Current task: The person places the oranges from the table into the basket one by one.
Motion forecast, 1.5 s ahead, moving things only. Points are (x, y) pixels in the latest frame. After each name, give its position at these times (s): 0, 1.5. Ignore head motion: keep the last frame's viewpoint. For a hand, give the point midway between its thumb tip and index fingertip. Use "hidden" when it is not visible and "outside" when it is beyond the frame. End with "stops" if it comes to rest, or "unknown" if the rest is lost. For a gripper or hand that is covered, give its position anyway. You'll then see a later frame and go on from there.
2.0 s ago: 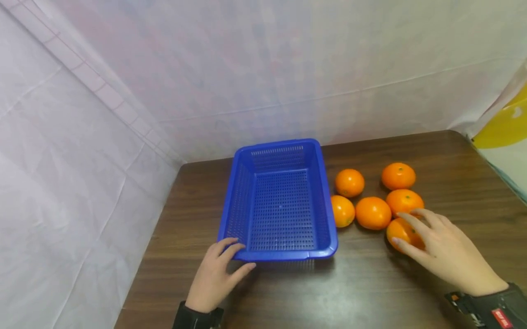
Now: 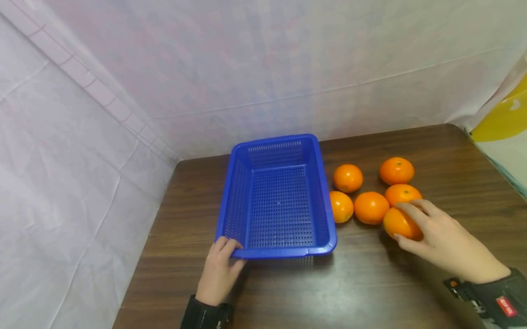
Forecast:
orange: (402, 223) (315, 209)
right hand: (393, 221) (306, 210)

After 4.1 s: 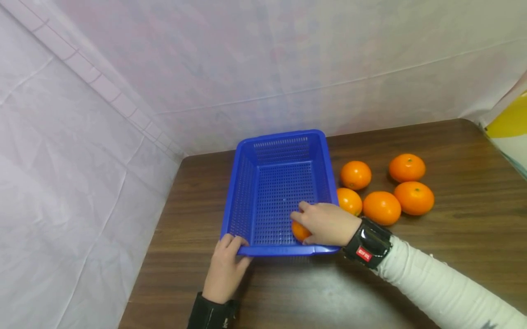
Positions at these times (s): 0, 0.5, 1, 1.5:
right hand: (296, 230) (293, 229) (296, 226) (302, 218)

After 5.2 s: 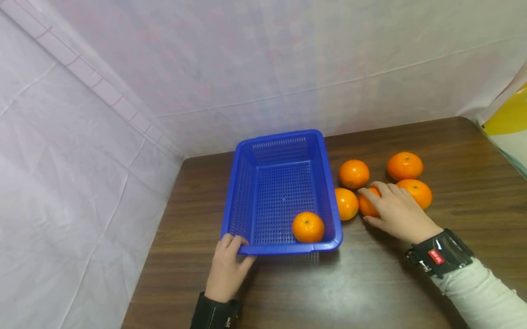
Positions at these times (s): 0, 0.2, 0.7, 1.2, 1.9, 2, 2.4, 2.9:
orange: (375, 203) (376, 202) (376, 200) (368, 196) (352, 190) (351, 188) (339, 185) (321, 184)
right hand: (359, 203) (359, 203) (360, 200) (352, 197) (338, 191) (335, 189) (323, 186) (307, 187)

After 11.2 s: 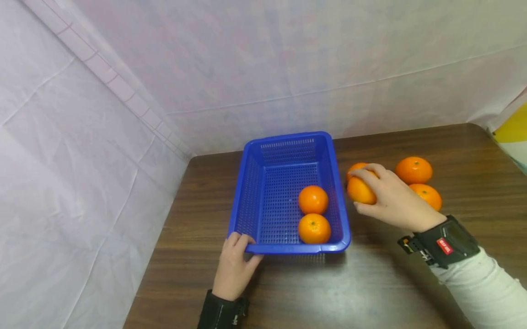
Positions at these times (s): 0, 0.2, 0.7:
yellowish orange: (362, 188) (360, 186) (338, 187)
right hand: (350, 189) (347, 186) (326, 189)

